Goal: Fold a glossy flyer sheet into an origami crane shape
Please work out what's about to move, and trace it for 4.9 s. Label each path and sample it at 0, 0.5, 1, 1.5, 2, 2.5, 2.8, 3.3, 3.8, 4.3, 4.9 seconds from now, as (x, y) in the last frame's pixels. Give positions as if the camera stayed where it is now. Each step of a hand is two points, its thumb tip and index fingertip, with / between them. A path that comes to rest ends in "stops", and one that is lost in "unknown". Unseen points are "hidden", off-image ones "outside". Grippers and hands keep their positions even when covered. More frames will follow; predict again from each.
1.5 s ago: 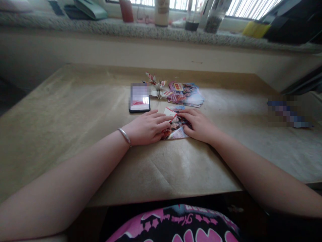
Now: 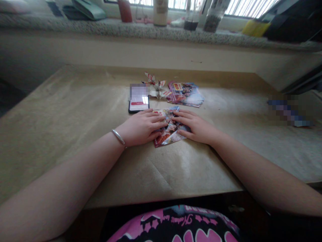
colorful glossy flyer sheet: (171, 126) (170, 126) (169, 122) (170, 114) (169, 116) (169, 115) (170, 118) (168, 121) (167, 119) (167, 117) (166, 115)
left hand: (161, 133)/(169, 125) (161, 136)/(167, 123) (154, 127)/(160, 124) (154, 119)/(150, 121) (154, 120)/(151, 114) (150, 120)/(150, 119) (150, 118)/(150, 120) (153, 124)/(157, 124) (158, 133)/(161, 131) (157, 134)/(157, 131) (163, 129)/(157, 133)
right hand: (178, 131)/(170, 120) (179, 143)/(172, 134) (185, 129)/(182, 133) (187, 121)/(188, 124) (182, 122)/(183, 117) (188, 122)/(184, 118) (189, 123)/(187, 126) (185, 130)/(184, 133) (180, 134)/(177, 133) (181, 131)/(181, 133) (177, 129)/(176, 132)

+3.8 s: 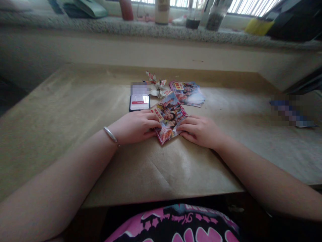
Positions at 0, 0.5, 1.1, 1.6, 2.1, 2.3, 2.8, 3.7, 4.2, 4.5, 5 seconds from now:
left hand: (159, 133)/(162, 130) (158, 134)/(158, 131) (164, 128)/(158, 133) (160, 122)/(154, 126) (160, 122)/(155, 126) (160, 121)/(155, 123) (159, 119)/(155, 121) (159, 126)/(159, 123) stops
right hand: (181, 133)/(178, 133) (182, 130)/(182, 133) (178, 129)/(177, 131) (181, 126)/(177, 125) (181, 126)/(177, 127) (180, 126)/(174, 123) (179, 126)/(170, 124) (179, 126)/(170, 123) stops

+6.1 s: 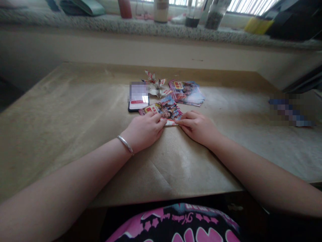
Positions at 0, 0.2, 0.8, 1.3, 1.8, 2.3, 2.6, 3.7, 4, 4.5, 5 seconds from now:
left hand: (164, 128)/(166, 122) (164, 128)/(165, 123) (165, 129)/(168, 123) (165, 132)/(168, 122) (165, 132)/(168, 122) (165, 131)/(167, 123) (165, 132)/(168, 123) (165, 132)/(167, 123) (165, 132)/(168, 122) (165, 132)/(168, 122) (165, 135)/(169, 124)
right hand: (180, 125)/(175, 124) (180, 125)/(175, 124) (180, 125)/(175, 124) (187, 124)/(182, 124) (182, 126)/(176, 127) (187, 126)/(181, 127) (190, 125)/(184, 127) (198, 121)/(191, 124) (188, 127)/(182, 127) (184, 128)/(176, 128) (184, 129)/(173, 128)

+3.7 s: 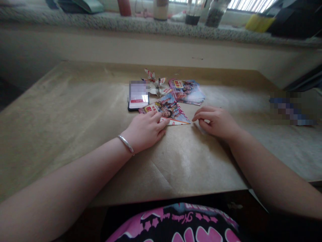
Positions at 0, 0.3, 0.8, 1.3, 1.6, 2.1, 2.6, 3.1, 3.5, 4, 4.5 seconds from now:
left hand: (166, 131)/(168, 122) (166, 131)/(169, 121) (166, 131)/(169, 121) (166, 134)/(170, 123) (165, 136)/(174, 123) (166, 134)/(174, 124) (164, 134)/(170, 126) (157, 133)/(166, 126) (151, 129)/(163, 127) (145, 126)/(157, 130) (140, 126)/(152, 131)
right hand: (199, 120)/(193, 123) (190, 126)/(183, 126) (185, 127)/(177, 127) stops

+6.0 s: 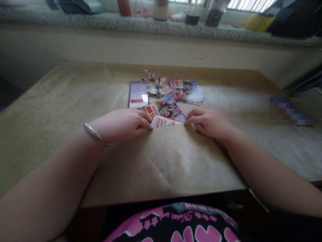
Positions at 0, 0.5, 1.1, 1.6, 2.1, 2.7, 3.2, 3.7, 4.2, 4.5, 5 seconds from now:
colorful glossy flyer sheet: (164, 112) (164, 112) (173, 115) (176, 124) (172, 123) (175, 115) (172, 111) (173, 114) (178, 115) stops
left hand: (145, 128)/(152, 131) (141, 125)/(147, 131) (157, 125)/(164, 125) (157, 123)/(165, 125) (157, 125)/(162, 117) (162, 132)/(165, 124) (160, 125)/(162, 122) (158, 125)/(164, 123) (160, 130)/(168, 123) (160, 130)/(169, 121) (161, 132)/(170, 124)
right hand: (195, 121)/(185, 126) (198, 121)/(192, 127) (194, 118)/(184, 118) (188, 119)/(181, 114) (188, 121)/(182, 117) (190, 114)/(184, 113) (180, 129)/(177, 121) (182, 126)/(177, 128) (185, 122)/(183, 124) (187, 116)/(190, 119) (184, 116)/(186, 118)

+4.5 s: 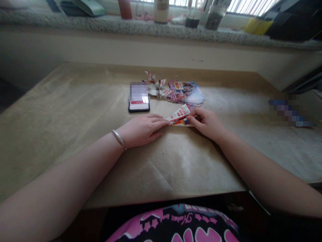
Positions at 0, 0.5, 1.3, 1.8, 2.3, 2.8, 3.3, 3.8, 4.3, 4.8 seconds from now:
colorful glossy flyer sheet: (181, 116) (181, 117) (179, 117) (172, 120) (171, 121) (171, 121) stops
left hand: (161, 132)/(170, 123) (162, 133)/(170, 125) (161, 133)/(171, 126) (160, 132)/(170, 126) (161, 130)/(170, 127) (160, 129)/(168, 127) (159, 129)/(166, 128) (159, 129)/(167, 128) (159, 130)/(167, 128) (156, 129)/(164, 130)
right hand: (188, 118)/(191, 121) (185, 118)/(186, 120) (185, 118)/(185, 118) (172, 121)/(175, 121) (173, 120)/(176, 122) (173, 120)/(176, 122) (171, 121)/(173, 123) stops

